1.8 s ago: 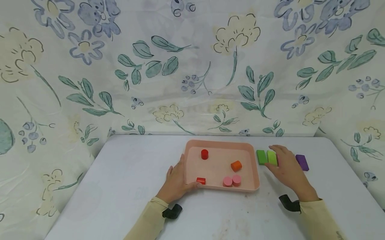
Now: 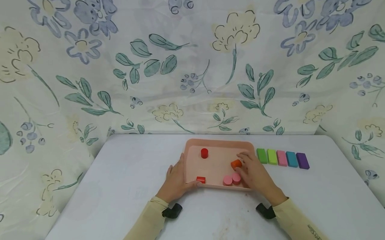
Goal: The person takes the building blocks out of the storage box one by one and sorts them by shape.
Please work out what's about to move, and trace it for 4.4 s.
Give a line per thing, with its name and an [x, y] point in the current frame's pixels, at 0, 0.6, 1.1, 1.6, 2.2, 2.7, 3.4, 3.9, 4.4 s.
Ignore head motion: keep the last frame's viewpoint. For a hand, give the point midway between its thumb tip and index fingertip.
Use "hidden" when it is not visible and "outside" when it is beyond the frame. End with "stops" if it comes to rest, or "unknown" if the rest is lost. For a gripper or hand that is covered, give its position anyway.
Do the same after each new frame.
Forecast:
orange cylinder block: [236, 165] [236, 166] [237, 169] [237, 170] [238, 169] [243, 164] [250, 161] [256, 158] [260, 159]
right hand: [225, 162] [226, 165] [226, 169] [225, 171] [226, 169] [231, 165] [238, 161] [243, 158] [248, 159]

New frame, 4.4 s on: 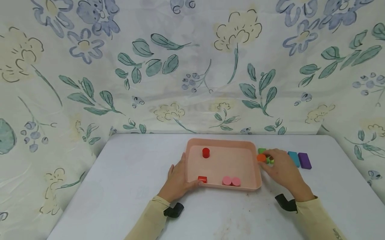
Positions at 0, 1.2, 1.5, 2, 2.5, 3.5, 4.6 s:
right hand: [250, 158] [253, 163] [254, 164] [254, 166] [254, 166] [241, 162] [226, 176]

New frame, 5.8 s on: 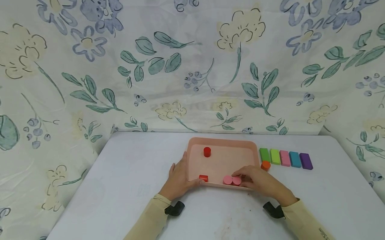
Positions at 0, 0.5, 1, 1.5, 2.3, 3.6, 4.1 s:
pink cylinder block: [237, 180] [238, 179] [240, 177] [243, 174] [252, 168] [269, 161] [275, 160]
right hand: [226, 179] [226, 179] [228, 177] [232, 173] [240, 167] [257, 162] [260, 161]

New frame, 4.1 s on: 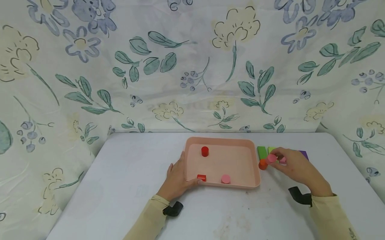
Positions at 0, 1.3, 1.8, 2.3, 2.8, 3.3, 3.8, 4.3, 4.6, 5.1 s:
right hand: [257, 159] [263, 163] [262, 165] [262, 166] [259, 159] [250, 160] [237, 161] [228, 166] [223, 168] [216, 174]

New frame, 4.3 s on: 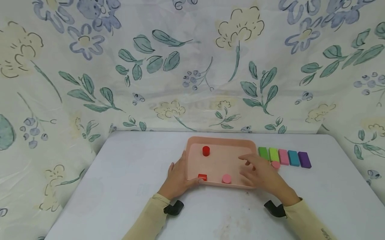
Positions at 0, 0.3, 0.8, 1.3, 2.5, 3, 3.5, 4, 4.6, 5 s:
pink cylinder block: [226, 179] [226, 179] [226, 179] [227, 179] [228, 177] [230, 174] [237, 174] [246, 173] [261, 171] [270, 168]
right hand: [229, 165] [224, 168] [217, 174] [216, 177] [218, 177] [219, 174] [226, 174] [235, 172] [250, 170] [259, 168]

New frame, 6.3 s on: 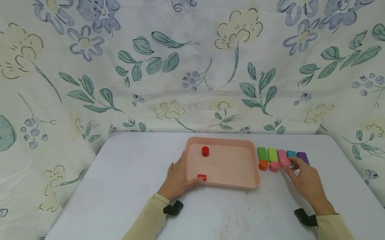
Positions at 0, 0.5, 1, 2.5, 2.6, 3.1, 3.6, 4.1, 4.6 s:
right hand: [274, 163] [276, 165] [276, 167] [261, 163] [258, 163] [244, 163] [224, 166] [208, 167] [195, 169]

